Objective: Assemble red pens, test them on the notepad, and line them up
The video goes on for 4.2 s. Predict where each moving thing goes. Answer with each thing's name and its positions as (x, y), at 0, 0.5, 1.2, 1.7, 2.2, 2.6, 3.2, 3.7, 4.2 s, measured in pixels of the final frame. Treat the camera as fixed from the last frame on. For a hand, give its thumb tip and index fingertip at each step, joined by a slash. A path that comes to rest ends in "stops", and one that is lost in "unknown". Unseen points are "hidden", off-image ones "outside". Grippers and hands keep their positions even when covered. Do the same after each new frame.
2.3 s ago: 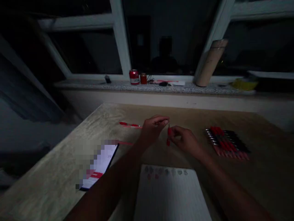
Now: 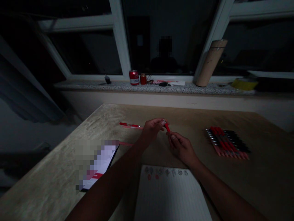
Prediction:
left hand: (165, 122)/(167, 123) (163, 126)/(166, 126) (164, 129)/(166, 130) (163, 130)/(167, 129) (164, 130)/(165, 133) (163, 130)/(166, 132) stops
right hand: (172, 136)/(167, 137) (172, 135)/(170, 141) (170, 139)/(171, 139) stops

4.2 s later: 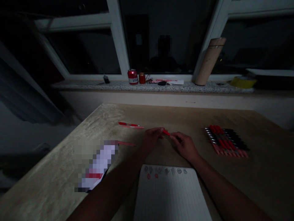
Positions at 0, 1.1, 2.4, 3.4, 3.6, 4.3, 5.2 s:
red click pen: (169, 134) (174, 132) (180, 133) (180, 134) (180, 134) (184, 144) (178, 164)
left hand: (163, 129)/(167, 132) (162, 128)/(165, 131) (169, 136)/(167, 133) (169, 136)/(167, 133) (169, 136)/(167, 133) (169, 136)/(169, 134) (171, 146)/(173, 145)
right hand: (172, 137)/(169, 138) (175, 133)/(176, 131) (199, 125)/(190, 133) (200, 126)/(191, 135) (200, 126)/(191, 134) (167, 148)/(173, 151) (164, 171)/(172, 173)

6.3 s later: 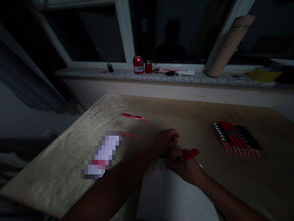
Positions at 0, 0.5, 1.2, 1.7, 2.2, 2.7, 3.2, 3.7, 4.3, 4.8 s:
red click pen: (186, 157) (185, 158) (186, 156) (185, 155) (185, 153) (185, 154) (190, 128) (225, 125) (246, 129) (241, 132)
left hand: (176, 140)/(179, 139) (176, 139)/(179, 139) (176, 140)/(179, 139) (176, 140)/(179, 139) (185, 135)/(189, 129) (190, 139)/(190, 132) (189, 118)/(184, 112) (218, 107)/(217, 109) (237, 115)/(235, 116) (235, 118)/(232, 118)
right hand: (169, 164)/(178, 166) (170, 165)/(177, 167) (171, 163)/(178, 164) (173, 165)/(179, 166) (173, 159)/(183, 160) (174, 162)/(182, 163) (194, 144)/(193, 147) (232, 141)/(229, 141) (260, 145)/(250, 142) (257, 146)/(250, 145)

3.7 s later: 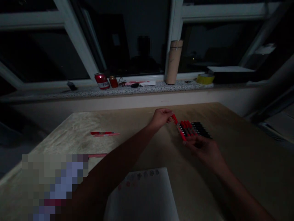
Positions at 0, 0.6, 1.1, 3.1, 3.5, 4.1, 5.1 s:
red click pen: (180, 128) (200, 126) (199, 129) (198, 130) stops
left hand: (174, 113)/(174, 115) (193, 116)/(192, 116) (193, 118)/(192, 119) unknown
right hand: (184, 142)/(185, 141) (207, 139)/(203, 137) (206, 141)/(203, 140) (206, 140)/(201, 138) (205, 140)/(201, 139) (206, 140)/(201, 138) (203, 134)/(203, 138)

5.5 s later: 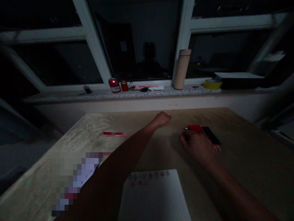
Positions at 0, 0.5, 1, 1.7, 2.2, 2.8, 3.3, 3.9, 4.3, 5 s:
red click pen: (114, 133) (116, 135) (119, 136) (118, 135) (136, 126) (159, 140) (160, 145) stops
thin red ink refill: (118, 136) (118, 136) (120, 139) (116, 147) stops
left hand: (171, 117)/(169, 122) (122, 138)/(121, 140) (111, 137)/(114, 136) (108, 136)/(111, 135) (135, 127)/(136, 123) (158, 129)/(157, 133) (159, 133)/(160, 139) stops
right hand: (182, 136)/(184, 139) (128, 149)/(131, 150) (121, 147)/(124, 147) (122, 134)/(123, 136) (135, 130)/(137, 134) (158, 128)/(156, 136) (159, 129)/(161, 140) stops

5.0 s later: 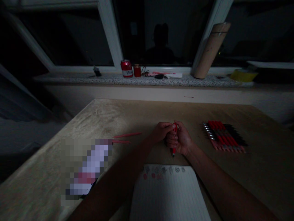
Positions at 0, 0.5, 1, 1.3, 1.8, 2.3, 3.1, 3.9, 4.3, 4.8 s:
red click pen: (175, 139) (175, 139) (181, 130) (178, 128) (177, 129) (172, 132) stops
left hand: (176, 126)/(175, 131) (176, 126)/(174, 132) (173, 129)/(170, 136) (171, 129)/(169, 137) (165, 131)/(164, 132) (167, 132)/(165, 134) (165, 131)/(162, 136) stops
right hand: (175, 122)/(177, 134) (175, 121)/(177, 134) (190, 116)/(184, 125) (195, 116)/(184, 122) (180, 128)/(184, 123) (172, 136)/(170, 133) stops

